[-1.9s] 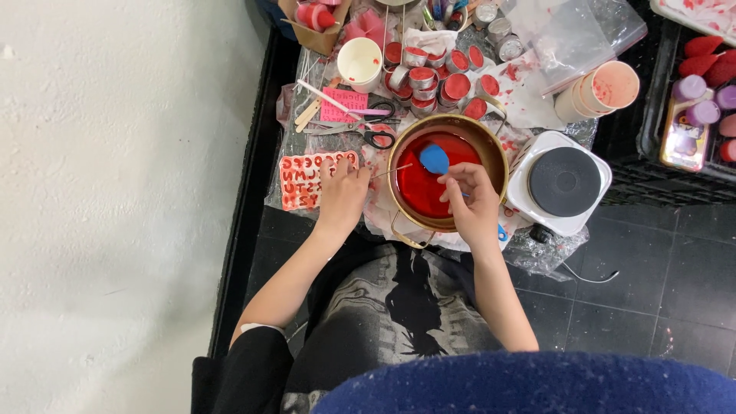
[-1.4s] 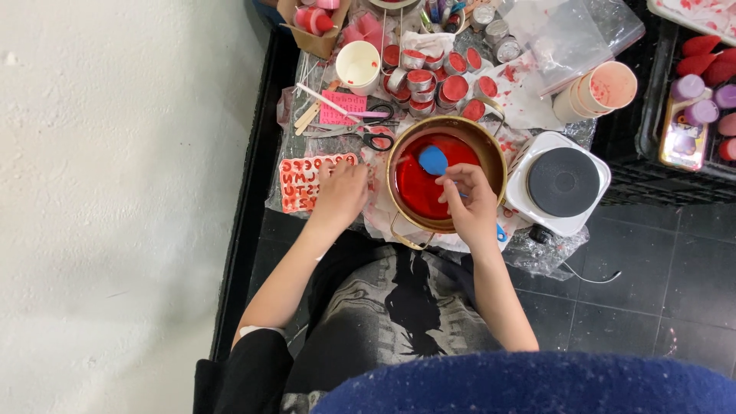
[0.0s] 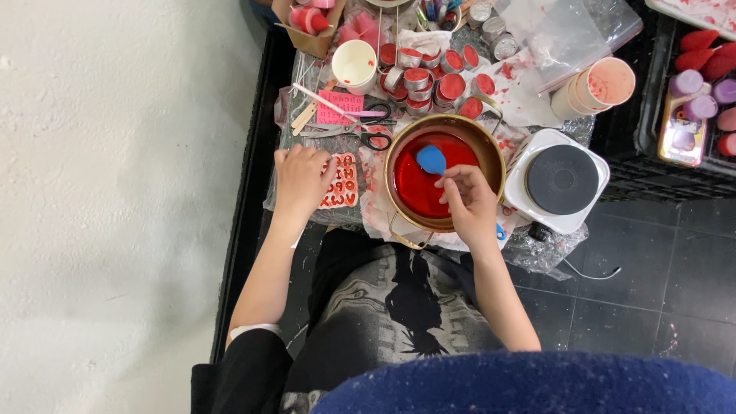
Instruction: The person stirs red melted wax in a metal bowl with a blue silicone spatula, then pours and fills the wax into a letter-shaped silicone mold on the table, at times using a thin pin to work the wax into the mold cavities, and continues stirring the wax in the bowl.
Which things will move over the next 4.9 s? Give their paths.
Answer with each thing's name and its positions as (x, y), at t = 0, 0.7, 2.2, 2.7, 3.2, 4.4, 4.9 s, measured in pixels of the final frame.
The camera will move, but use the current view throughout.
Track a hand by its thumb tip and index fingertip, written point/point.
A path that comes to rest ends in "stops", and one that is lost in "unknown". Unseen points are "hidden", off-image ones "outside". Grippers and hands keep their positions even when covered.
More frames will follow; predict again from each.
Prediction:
left hand: (335, 159)/(329, 161) (355, 192)/(351, 186) (353, 193)/(358, 176) (347, 200)/(352, 184) (347, 199)/(353, 179) (352, 202)/(354, 182) (356, 201)/(360, 183)

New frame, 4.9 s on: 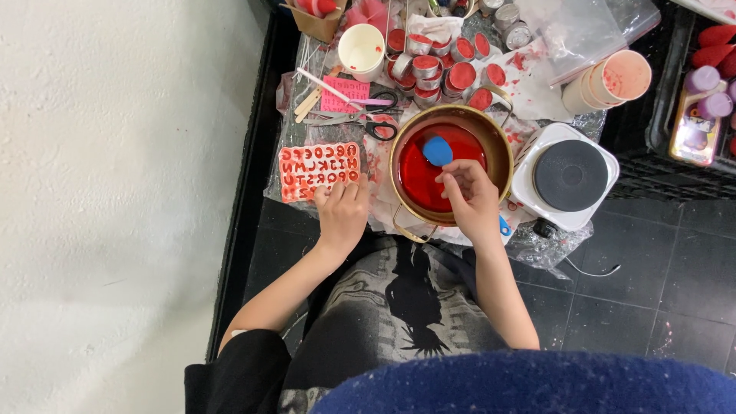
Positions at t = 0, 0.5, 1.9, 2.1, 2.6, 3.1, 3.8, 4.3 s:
thin wax-coated pin: hidden (405, 172) (433, 173) (443, 172) (454, 171) (443, 174) (438, 178) (436, 179)
left hand: (358, 194)/(362, 175) (401, 178)/(400, 174) (355, 151)/(355, 147) (380, 127)/(375, 123) (427, 176)/(419, 171) (438, 187)/(441, 180) (427, 192)/(428, 181) (425, 198)/(430, 191)
right hand: (446, 176)/(447, 168) (415, 173)/(409, 168) (441, 172)/(436, 172) (450, 168)/(448, 167) (458, 171)/(454, 167) (455, 166)/(453, 156) (459, 167)/(453, 166) (456, 169)/(452, 165)

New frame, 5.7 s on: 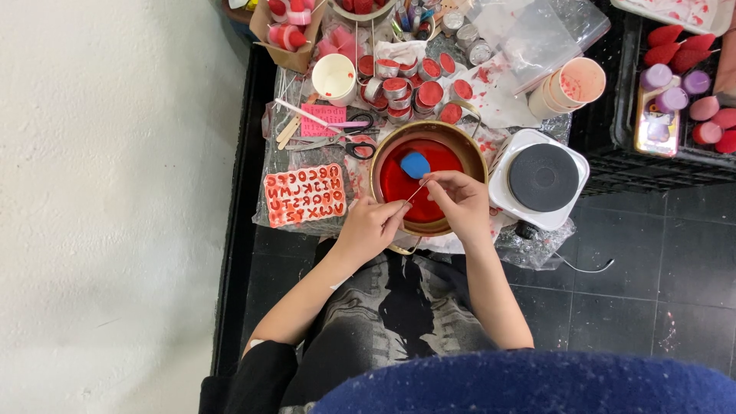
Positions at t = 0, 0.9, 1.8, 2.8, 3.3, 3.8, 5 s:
left hand: (407, 214)/(408, 205) (411, 213)/(412, 215) (400, 207)/(410, 209) (404, 214)/(411, 213) (392, 215)/(403, 226) (314, 153)/(314, 149) (377, 183)/(366, 155)
right hand: (432, 183)/(428, 176) (434, 181)/(435, 182) (440, 178)/(435, 173) (434, 175)/(426, 176) (426, 183)/(428, 181) (440, 189)/(420, 167) (467, 231)/(466, 209)

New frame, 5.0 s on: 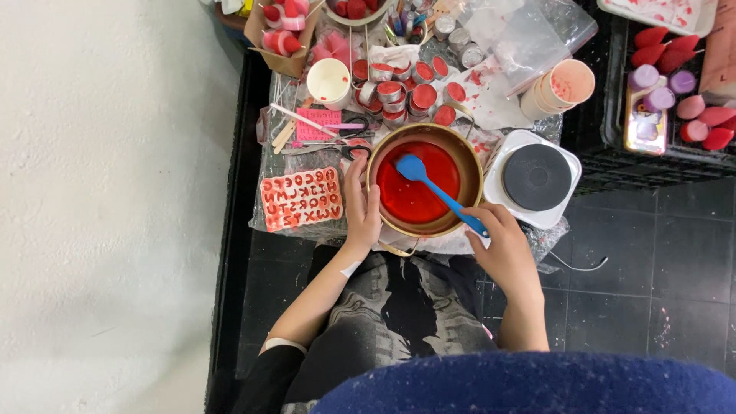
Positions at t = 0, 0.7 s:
right hand: (465, 233)/(464, 210) (459, 198)/(458, 205)

